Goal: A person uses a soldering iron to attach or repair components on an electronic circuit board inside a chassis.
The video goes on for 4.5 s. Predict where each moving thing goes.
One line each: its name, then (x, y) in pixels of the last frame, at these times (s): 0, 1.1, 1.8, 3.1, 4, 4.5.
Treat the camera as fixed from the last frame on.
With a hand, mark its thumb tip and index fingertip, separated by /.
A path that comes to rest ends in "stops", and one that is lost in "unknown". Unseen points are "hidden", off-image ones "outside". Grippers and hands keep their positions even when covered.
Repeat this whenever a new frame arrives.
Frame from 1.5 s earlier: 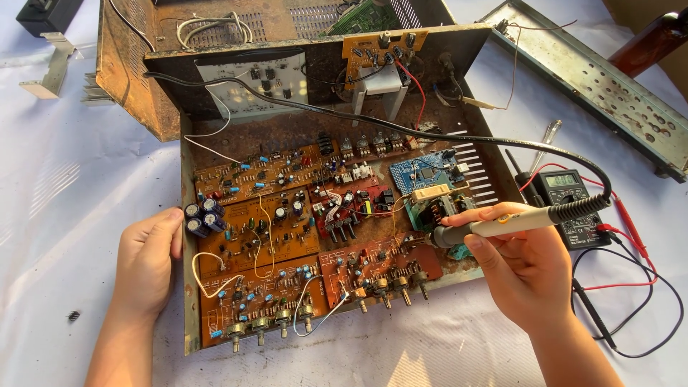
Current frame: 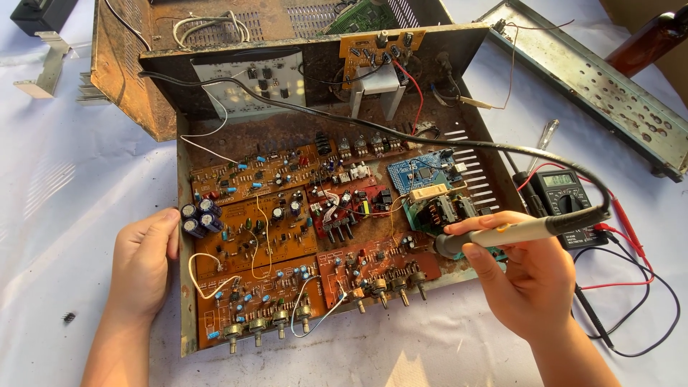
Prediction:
grey and white soldering iron: (492, 235) (482, 252) (428, 321) (440, 283) (480, 241) (467, 244)
right hand: (473, 250)/(482, 238) (457, 261)/(469, 244) (435, 303)/(405, 286) (425, 280)/(423, 266) (464, 260)/(462, 256) (447, 259)/(451, 252)

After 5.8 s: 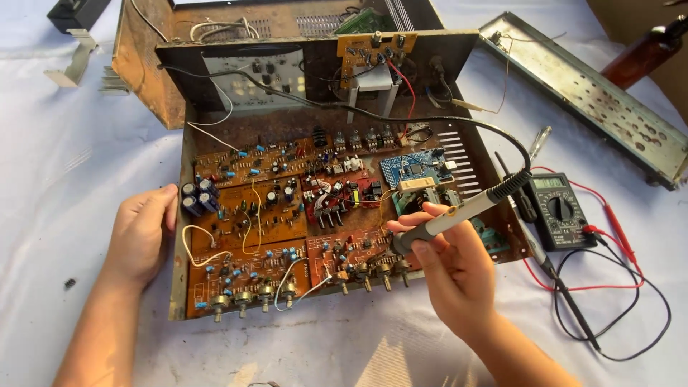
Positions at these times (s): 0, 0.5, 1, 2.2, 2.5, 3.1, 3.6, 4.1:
grey and white soldering iron: (441, 223) (440, 209) (442, 203) (448, 209) stops
right hand: (424, 246)/(425, 214) (419, 236)/(425, 194) (422, 232)/(428, 194) (427, 239)/(433, 210) (421, 241)/(426, 210) (427, 235)/(434, 207) (424, 240)/(429, 215) (420, 244)/(423, 222)

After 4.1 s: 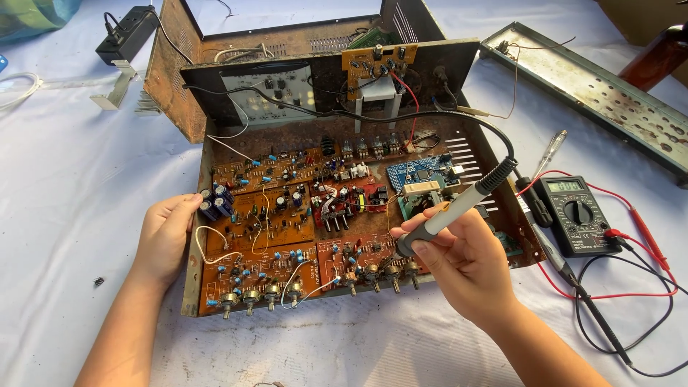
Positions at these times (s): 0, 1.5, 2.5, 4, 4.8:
grey and white soldering iron: (446, 216) (462, 193) (456, 198) stops
right hand: (423, 247)/(425, 225) (449, 227)/(454, 192) (438, 225)/(437, 198) (431, 228)/(437, 211) (430, 227)/(436, 213)

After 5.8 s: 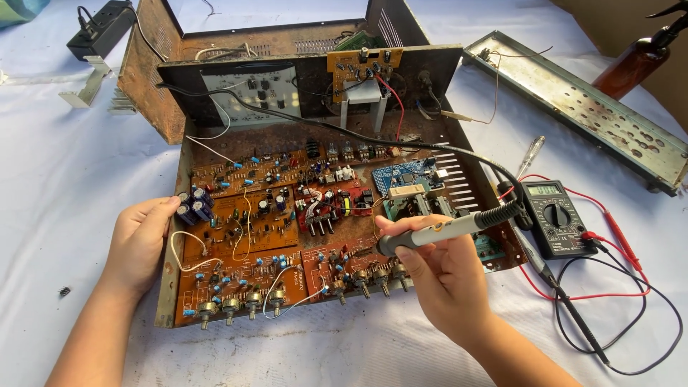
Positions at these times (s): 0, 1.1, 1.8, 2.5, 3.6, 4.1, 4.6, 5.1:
grey and white soldering iron: (436, 232) (432, 237) (430, 241) (426, 255) (420, 261) (425, 248) stops
left hand: (175, 199)/(176, 229) (175, 199)/(174, 227) (175, 199)/(168, 230) (179, 198)/(145, 230) (180, 197)/(145, 227) (180, 197)/(145, 227) (179, 197)/(146, 226) (178, 196)/(151, 228)
right hand: (408, 252)/(412, 232) (402, 254)/(410, 243) (398, 257)/(397, 237) (391, 269)/(393, 252) (389, 275)/(388, 256) (392, 265)/(392, 248) stops

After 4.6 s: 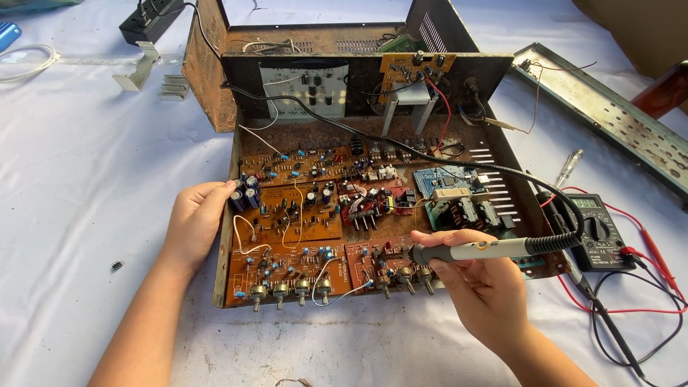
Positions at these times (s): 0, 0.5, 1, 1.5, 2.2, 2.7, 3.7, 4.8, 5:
grey and white soldering iron: (477, 249) (478, 249) (495, 248) (508, 239) (498, 237) (514, 218) (498, 240) (492, 247) (490, 248)
left hand: (231, 183)/(201, 208) (231, 183)/(206, 211) (232, 183)/(203, 210) (231, 183)/(213, 213) (231, 183)/(210, 213) (231, 183)/(211, 213) (230, 184)/(219, 214) (230, 184)/(229, 214) (230, 184)/(232, 213)
right hand: (440, 265)/(445, 247) (440, 263)/(444, 246) (455, 261)/(463, 242) (474, 249)/(481, 233) (465, 251)/(469, 236) (477, 235)/(483, 217) (463, 253)/(471, 243) (461, 257)/(470, 244) (460, 258)/(471, 254)

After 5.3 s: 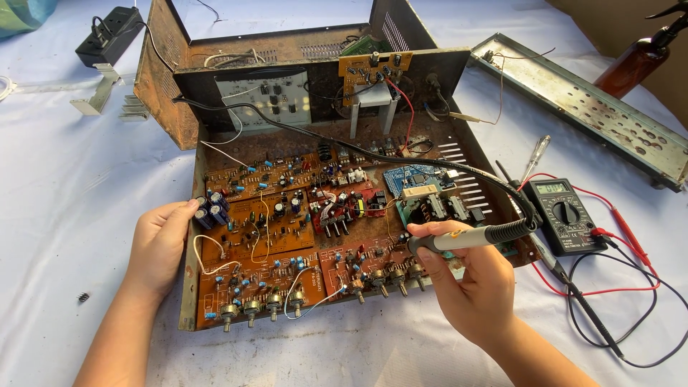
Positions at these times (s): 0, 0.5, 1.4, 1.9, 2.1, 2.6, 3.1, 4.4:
grey and white soldering iron: (456, 239) (456, 236) (425, 290) (457, 235) (462, 223) (463, 222) (485, 225) (467, 230)
right hand: (428, 253)/(434, 244) (427, 249)/(432, 236) (398, 277)/(406, 258) (427, 250)/(433, 242) (433, 242)/(436, 230) (433, 243)/(436, 230) (448, 247)/(451, 242) (435, 247)/(441, 232)

